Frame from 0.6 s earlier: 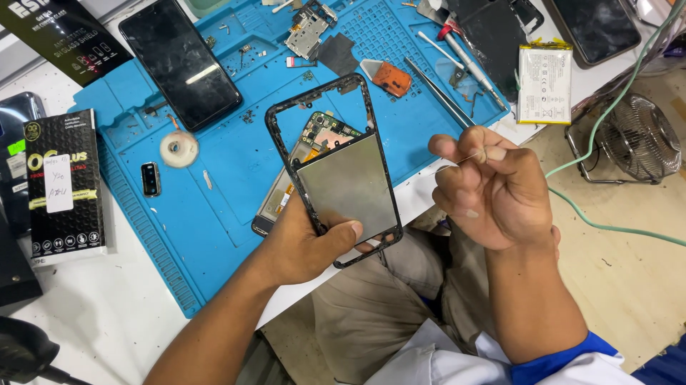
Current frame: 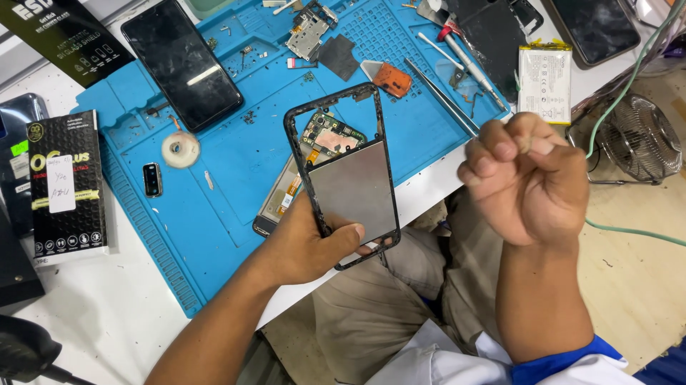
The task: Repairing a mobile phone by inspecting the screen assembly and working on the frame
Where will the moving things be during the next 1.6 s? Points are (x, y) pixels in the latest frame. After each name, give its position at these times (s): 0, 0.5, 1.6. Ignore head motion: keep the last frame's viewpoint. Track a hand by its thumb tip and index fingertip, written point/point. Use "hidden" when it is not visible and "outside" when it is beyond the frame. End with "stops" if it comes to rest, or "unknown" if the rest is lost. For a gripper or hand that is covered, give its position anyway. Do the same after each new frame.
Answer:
black phone frame with metal plate: (343, 176) (328, 171) (342, 184)
left hand: (362, 225)/(367, 223) (358, 223)/(377, 206) (363, 236)/(357, 251)
right hand: (530, 150)/(515, 147) (473, 174)/(467, 171) (404, 207)/(400, 199)

